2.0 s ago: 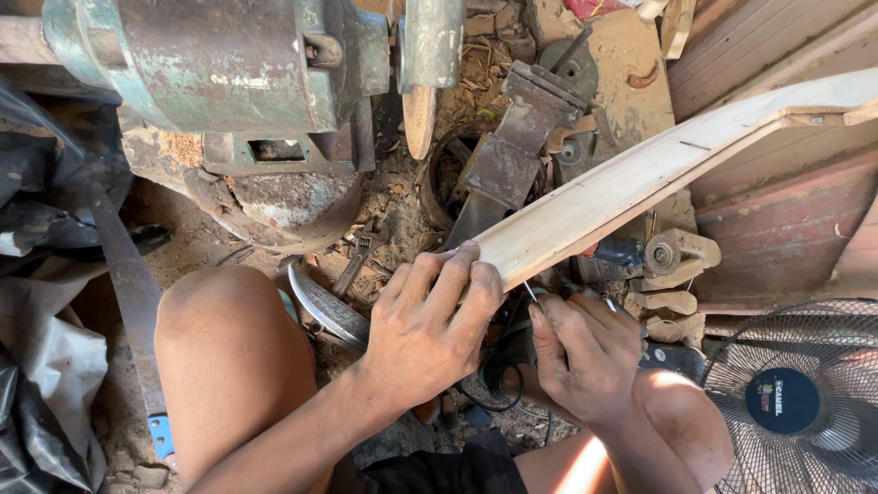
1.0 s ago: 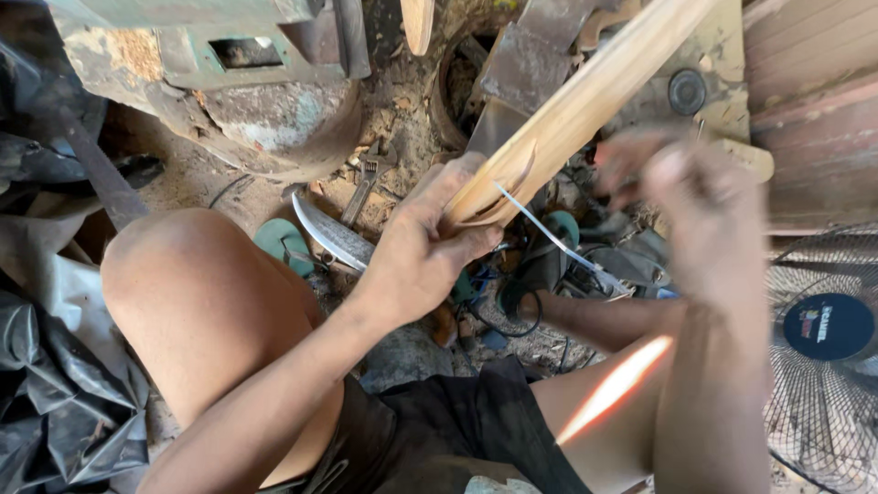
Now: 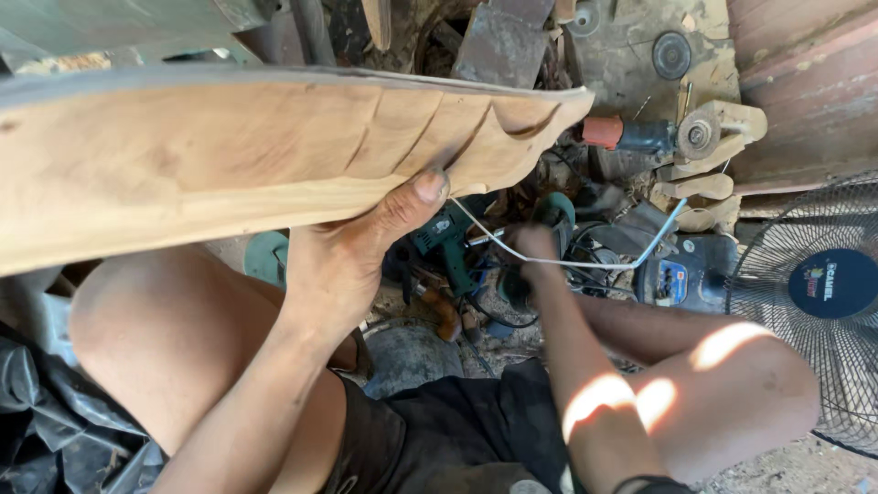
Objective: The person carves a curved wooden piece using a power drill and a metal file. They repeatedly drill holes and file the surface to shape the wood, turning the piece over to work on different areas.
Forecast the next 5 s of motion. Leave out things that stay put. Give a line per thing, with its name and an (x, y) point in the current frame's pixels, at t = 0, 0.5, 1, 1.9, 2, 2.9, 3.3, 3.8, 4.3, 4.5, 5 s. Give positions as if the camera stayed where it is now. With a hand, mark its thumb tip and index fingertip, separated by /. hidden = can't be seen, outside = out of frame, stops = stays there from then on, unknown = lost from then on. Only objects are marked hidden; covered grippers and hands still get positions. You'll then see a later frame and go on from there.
curved carved wooden sheath: (261, 158) (212, 150) (189, 139) (135, 161) (143, 163) (123, 174) (45, 191) outside (356, 108) (475, 184) (514, 182)
bent metal wire: (583, 265) (558, 161) (495, 44) (499, 17) (517, 29) (516, 56) hidden hidden hidden hidden hidden
blue-handled cutting pliers: hidden hidden (495, 281) (484, 183) (487, 182) (483, 190) (462, 190) (417, 254) hidden hidden hidden
left hand: (436, 190)/(430, 143) (358, 141)/(367, 108) (335, 121)/(350, 89) (316, 123)/(300, 88) (327, 124)/(315, 93) (334, 142)/(343, 118) (321, 157)/(329, 172) (196, 203)/(164, 186) (336, 245)/(327, 194) (449, 249)/(448, 217) (501, 225)/(490, 190)
right hand: (502, 229)/(493, 226) (458, 258)/(508, 254) (498, 291)/(511, 279) (483, 216)/(506, 195) (482, 212)/(508, 188) (489, 214)/(508, 203) (442, 225)/(469, 223) (421, 266)/(444, 252) (370, 183)/(373, 176) (490, 177)/(464, 177) (556, 169)/(540, 126)

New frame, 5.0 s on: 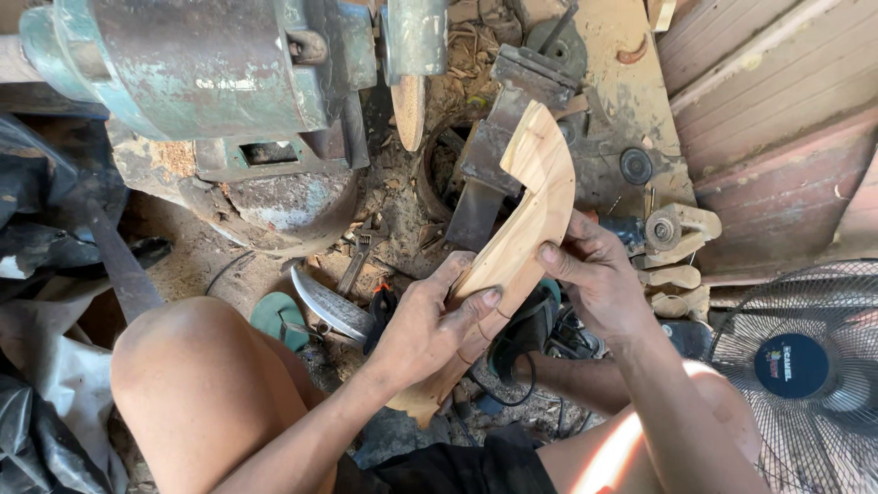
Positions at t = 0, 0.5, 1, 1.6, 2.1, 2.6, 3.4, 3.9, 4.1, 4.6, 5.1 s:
curved carved wooden sheath: (508, 261) (514, 267) (499, 261) (495, 266) (556, 170) (598, 164) (567, 168) (551, 161) (536, 161) (527, 166) (525, 162)
left hand: (497, 294)/(487, 266) (502, 282)/(500, 265) (495, 273)/(495, 262) (467, 291)/(444, 259) (470, 285)/(452, 281) (491, 269)/(506, 265) (476, 271)/(501, 256) (484, 284)/(488, 262) (479, 283)/(482, 245) (477, 280)/(460, 230) (481, 289)/(460, 246)
right hand: (541, 252)/(528, 218) (552, 252)/(542, 219) (524, 264)/(519, 226) (503, 277)/(500, 253) (569, 217)/(524, 204) (570, 240)/(542, 198) (547, 240)/(537, 197) (582, 219)/(552, 200) (588, 219)/(553, 203) (550, 237)/(538, 196) (543, 232)/(529, 197)

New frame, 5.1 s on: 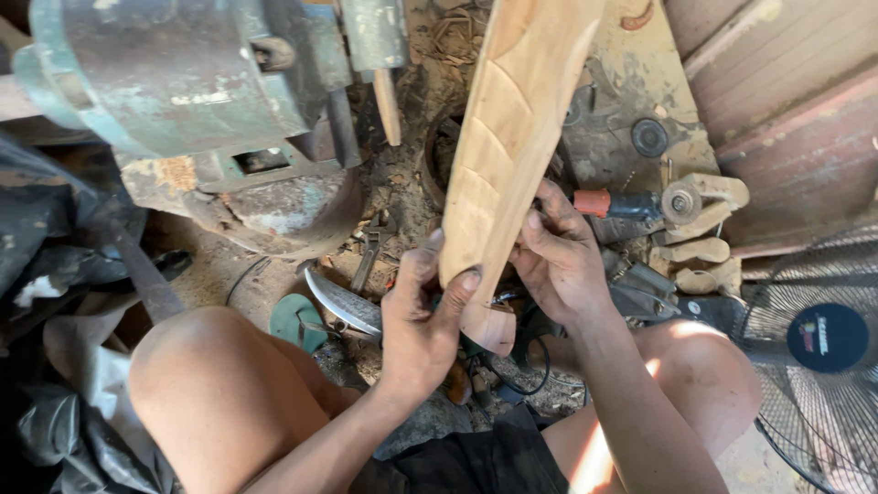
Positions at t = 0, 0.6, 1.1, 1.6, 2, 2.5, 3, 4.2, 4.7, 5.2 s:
curved carved wooden sheath: (508, 144) (511, 133) (526, 119) (531, 119) (523, 125) (538, 121) (541, 114) (553, 133) (559, 139) (567, 141)
left hand: (473, 276)/(450, 235) (465, 277)/(448, 241) (473, 278)/(457, 249) (473, 276)/(455, 243) (483, 283)/(445, 236) (504, 302)/(458, 231) (496, 295)/(457, 228) (493, 311)/(512, 251) (494, 317)/(517, 262) (487, 314)/(514, 257)
right hand: (532, 214)/(517, 179) (531, 219)/(520, 181) (541, 227)/(508, 182) (518, 237)/(510, 184) (520, 229)/(532, 162) (536, 216)/(559, 167) (516, 231)/(553, 163) (530, 243)/(526, 179) (522, 242)/(515, 192) (517, 246)/(529, 191)

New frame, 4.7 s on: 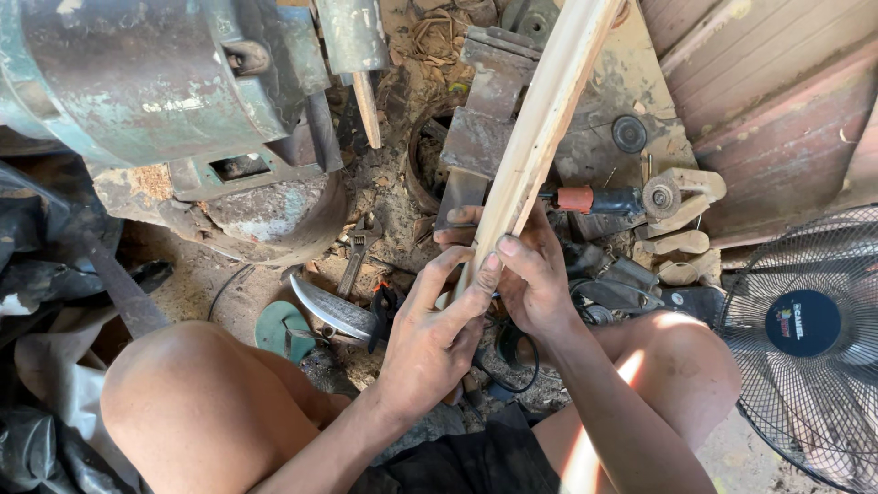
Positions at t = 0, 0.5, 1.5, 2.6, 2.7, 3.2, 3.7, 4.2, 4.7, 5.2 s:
curved carved wooden sheath: (538, 137) (546, 139) (528, 147) (525, 159) (534, 159) (525, 158) (517, 160) (508, 165) (507, 167) (479, 184)
left hand: (480, 317)/(501, 261) (473, 314)/(498, 257) (471, 305)/(452, 247) (446, 272)/(473, 261) (474, 292)/(475, 264) (466, 290)/(476, 266) (468, 295)/(473, 273) (472, 304)/(467, 284) (462, 293)/(469, 272) (440, 276)/(446, 266)
right hand: (505, 241)/(497, 191) (500, 246)/(510, 190) (508, 227)/(510, 185) (511, 221)/(523, 186) (510, 215)/(527, 183) (550, 195)/(535, 193) (556, 203)/(539, 190) (549, 202)/(527, 185) (512, 224)/(526, 181) (493, 205)/(502, 191)

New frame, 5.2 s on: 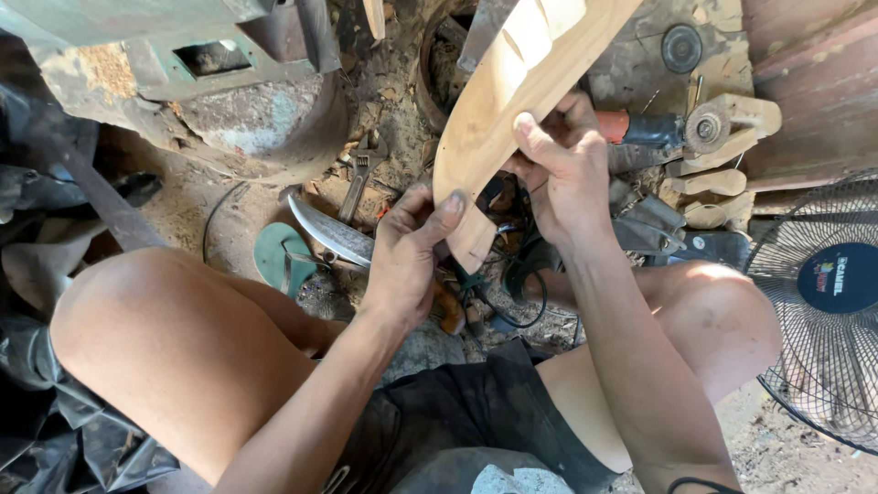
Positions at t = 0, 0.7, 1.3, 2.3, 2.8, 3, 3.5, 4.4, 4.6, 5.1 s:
curved carved wooden sheath: (508, 89) (462, 108) (455, 123) (452, 109) (453, 113) (453, 112) (451, 113) (458, 109) stops
teal power drill: hidden hidden (558, 207) (532, 212) (539, 210) (537, 209) (539, 210) (534, 215) (533, 217) (524, 216)
left hand: (453, 201)/(460, 191) (424, 207)/(429, 200) (418, 215)/(408, 201) (409, 206)/(397, 187) (408, 209)/(397, 189) (408, 209)/(397, 189) (406, 210)/(396, 187) (406, 210)/(392, 181) (407, 213)/(396, 190) (407, 213)/(399, 191)
right hand: (524, 117)/(535, 100) (408, 244)/(461, 194) (542, 225)/(531, 235) (526, 264)/(529, 247) (532, 266)/(534, 249) (528, 266)/(530, 247) (531, 265)/(535, 249) (529, 267)/(530, 237) (529, 268)/(529, 241) (517, 266)/(523, 238)

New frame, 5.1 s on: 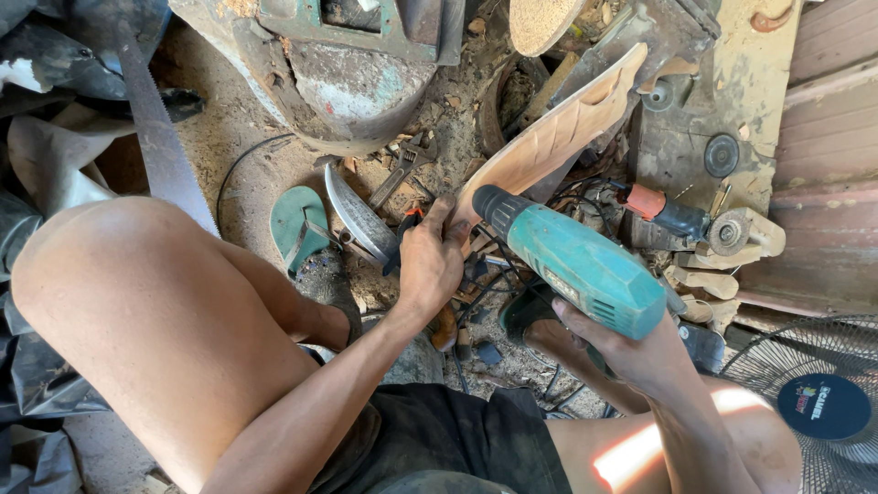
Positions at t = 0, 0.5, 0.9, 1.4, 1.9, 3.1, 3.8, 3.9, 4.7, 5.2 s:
curved carved wooden sheath: (546, 143) (541, 141) (539, 141) (535, 134) (520, 140) (519, 128) (509, 108) (516, 108) (600, 112) (601, 89)
teal power drill: (579, 265) (560, 263) (560, 264) (568, 268) (624, 260) (474, 267) (474, 267) (474, 267) hidden hidden
left hand: (459, 224)/(455, 200) (453, 221)/(445, 193) (451, 217)/(439, 189) (445, 207)/(435, 182) (438, 206)/(439, 190) (433, 195)/(438, 170) (435, 177)/(434, 156) (445, 171)/(440, 151) (501, 190)/(497, 175) (501, 168)/(507, 153)
right hand: (561, 310)/(571, 285) (545, 313)/(553, 294) (547, 311)/(555, 282) (560, 319)/(575, 278) (596, 302)/(635, 269) (473, 282)/(490, 261) (481, 258)/(482, 254) (459, 264)/(461, 259) (416, 120)/(418, 118) (433, 162)/(432, 162)

